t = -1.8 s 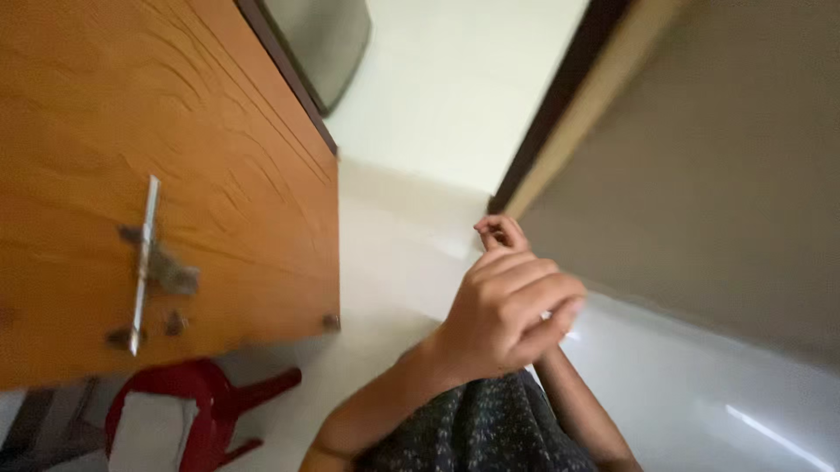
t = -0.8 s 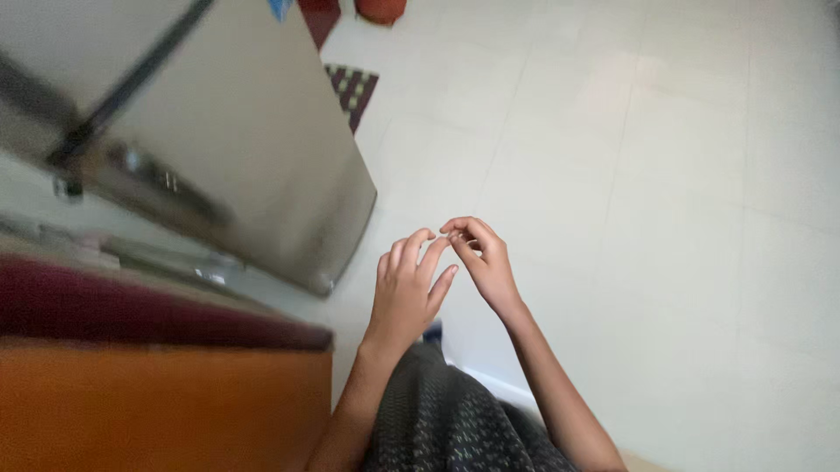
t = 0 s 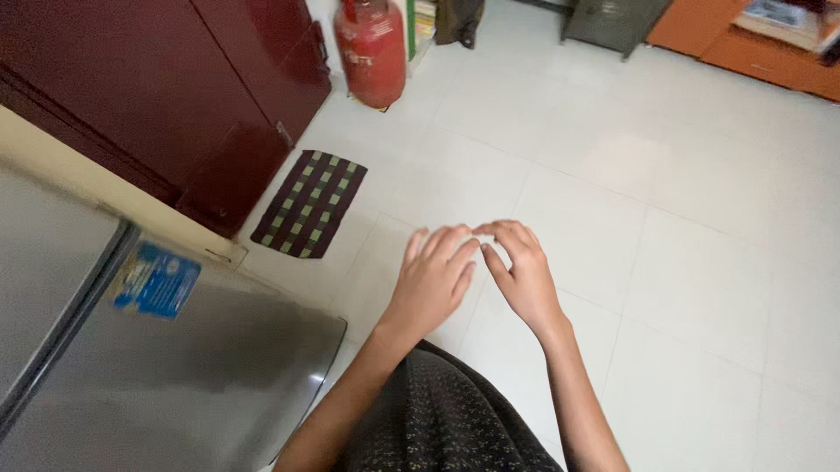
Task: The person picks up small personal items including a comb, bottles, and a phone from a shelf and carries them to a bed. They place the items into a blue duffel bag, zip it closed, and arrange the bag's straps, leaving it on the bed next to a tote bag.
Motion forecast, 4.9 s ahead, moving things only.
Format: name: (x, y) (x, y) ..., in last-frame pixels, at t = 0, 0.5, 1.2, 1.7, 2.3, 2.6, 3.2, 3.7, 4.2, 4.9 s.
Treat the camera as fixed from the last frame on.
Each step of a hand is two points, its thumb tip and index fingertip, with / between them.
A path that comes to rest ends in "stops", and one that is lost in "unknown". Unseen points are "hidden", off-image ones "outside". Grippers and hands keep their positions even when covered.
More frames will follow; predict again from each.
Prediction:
dark brown patterned curtain: (458, 21) (458, 21) (458, 21) (458, 21) outside outside outside outside outside outside
left hand: (471, 267)/(473, 244) (446, 139)/(445, 124) outside outside outside outside outside outside outside outside
right hand: (484, 246)/(478, 230) (466, 137)/(457, 117) outside outside outside outside unknown

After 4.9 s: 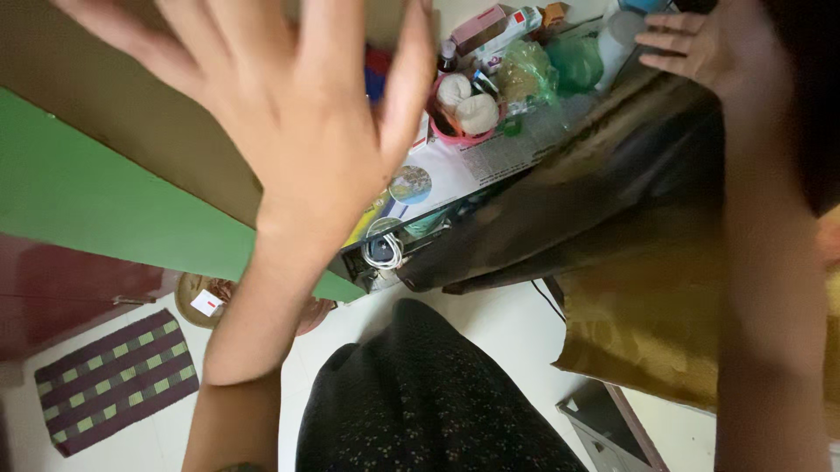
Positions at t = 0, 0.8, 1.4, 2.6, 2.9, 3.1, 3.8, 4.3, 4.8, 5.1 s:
dark brown patterned curtain: (617, 190) (695, 122) (666, 74) (591, 67) (601, 69) (598, 67) (702, 41) (759, 80) (782, 158) (707, 198)
card of black hair clips: (484, 84) (484, 84) (487, 91) (396, 148) (367, 186) (372, 183) (418, 158) (501, 200) (507, 259) (507, 322)
black claw hair clip: hidden hidden hidden hidden hidden hidden (467, 133) (502, 193) (509, 240) (496, 283)
left hand: (363, 53)/outside (388, 203)/(381, 175) (407, 214)/(410, 190) (384, 146)/(393, 146) (366, 177)/(370, 181) (367, 171)/(374, 183) (406, 138)/(423, 150) (518, 186)/(515, 174) (512, 229)/(518, 223) (508, 265)/(508, 265)
right hand: outside (566, 39)/(575, 39) (470, 89)/(462, 87) (403, 137)/(397, 137) (440, 121)/(430, 112) (436, 126)/(435, 118) (484, 128)/(464, 123) (538, 97)/(539, 84) (686, 31)/(690, 17) (562, 148)/(581, 101)

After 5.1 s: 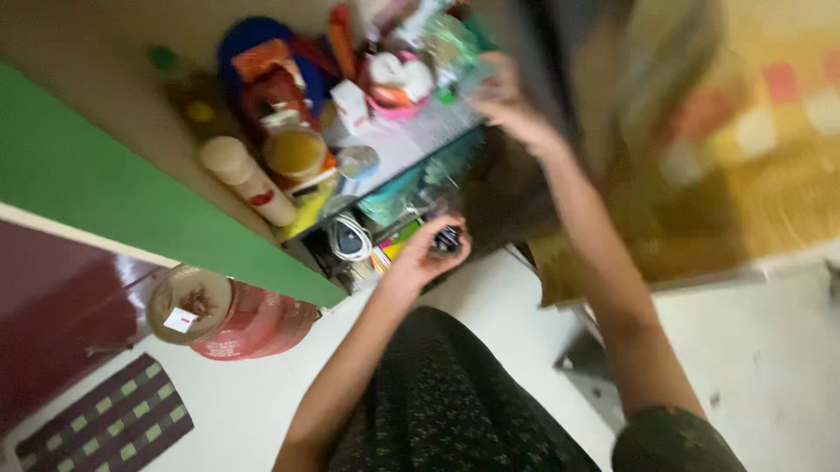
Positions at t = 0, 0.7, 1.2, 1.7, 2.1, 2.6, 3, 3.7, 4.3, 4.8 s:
dark brown patterned curtain: (577, 105) (404, 195) (404, 195) (404, 195) (404, 195) (404, 195) hidden hidden hidden hidden
card of black hair clips: (444, 244) (443, 359) (488, 355) (471, 384) (372, 462) hidden hidden outside outside hidden
black claw hair clip: (449, 239) (453, 344) (492, 342) (473, 366) (368, 447) outside outside hidden hidden hidden
yellow patterned cloth cover: (722, 170) (722, 170) (721, 210) (664, 193) (662, 192) (662, 192) hidden hidden hidden hidden
left hand: (456, 220)/(456, 221) (464, 332)/(464, 330) (502, 329)/(501, 328) (474, 349)/(476, 351) (359, 418)/(365, 421) outside outside outside outside unknown
right hand: (480, 107)/(489, 65) (534, 293)/(533, 267) (682, 216)/(694, 182) (721, 133)/(724, 113) (373, 446)/(366, 431) outside outside outside outside unknown

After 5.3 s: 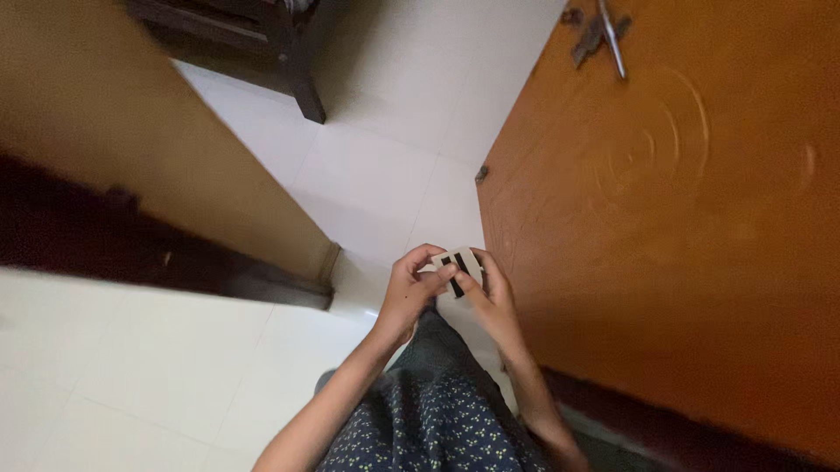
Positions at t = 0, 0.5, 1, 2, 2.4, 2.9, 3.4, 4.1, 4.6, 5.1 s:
card of black hair clips: (458, 270) (410, 107) (375, 2) outside outside outside hidden hidden hidden hidden
left hand: (453, 268)/(454, 263) (405, 109)/(404, 104) outside outside outside outside outside outside outside outside
right hand: (461, 272)/(464, 253) (416, 107)/(413, 96) (380, 9)/(381, 3) outside outside outside outside outside outside outside

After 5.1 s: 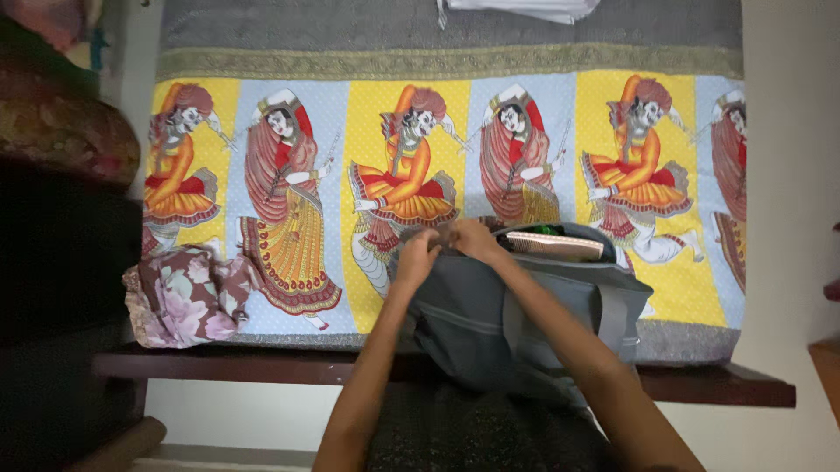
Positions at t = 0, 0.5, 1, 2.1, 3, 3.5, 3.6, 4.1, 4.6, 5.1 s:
blue-grey duffel bag: (525, 308) (518, 311) (514, 311) (513, 324) (516, 335) (526, 341) (527, 337) (537, 333) (529, 329) (531, 328)
left hand: (451, 235)/(445, 224) (474, 260)/(465, 244) (466, 262)/(461, 246) (460, 280)/(441, 250) (437, 277)/(435, 261) (577, 291)/(585, 269) (569, 293)/(576, 270) (577, 287)/(581, 270) (553, 304)/(559, 286) (551, 298)/(557, 274)
right hand: (439, 238)/(439, 229) (456, 246)/(463, 242) (457, 255)/(465, 252) (524, 269)/(541, 267) (592, 266)/(610, 273) (595, 265)/(606, 264) (594, 265)/(602, 262) (565, 260)/(570, 259) (583, 278)/(591, 275) (589, 275)/(595, 275)

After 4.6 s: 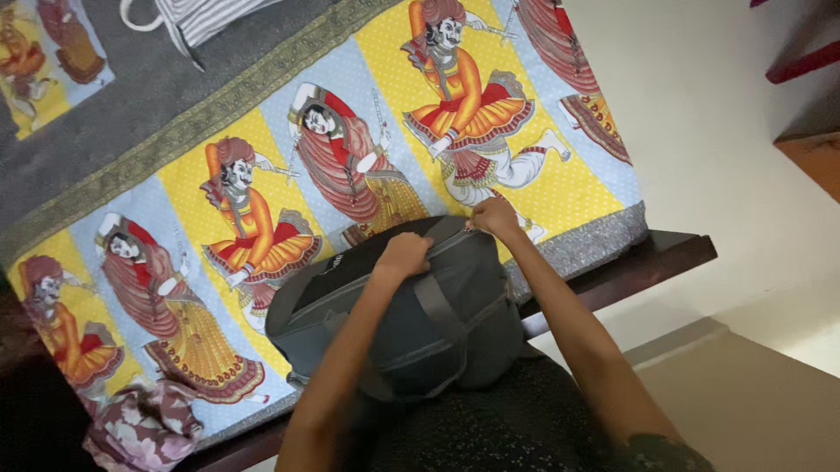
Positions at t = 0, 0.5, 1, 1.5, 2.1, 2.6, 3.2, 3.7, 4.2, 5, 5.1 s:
blue-grey duffel bag: (396, 312) (398, 306) (398, 312) (398, 310) (392, 275) (399, 263) (400, 257) (378, 264) (353, 277) stops
left hand: (434, 264)/(434, 243) (432, 258)/(428, 233) (437, 262)/(432, 243) (448, 252)/(438, 240) (444, 348)/(432, 303) (423, 361)/(419, 334) (394, 341)/(390, 330) (394, 306)/(390, 279) (784, 304)/(787, 283) outside outside
right hand: (452, 224)/(462, 215) (458, 217)/(465, 213) (478, 214)/(483, 210) (514, 224)/(516, 217) (512, 288)/(506, 261) (452, 385)/(443, 376) (432, 224)/(399, 243) (578, 304)/(532, 295) outside outside outside

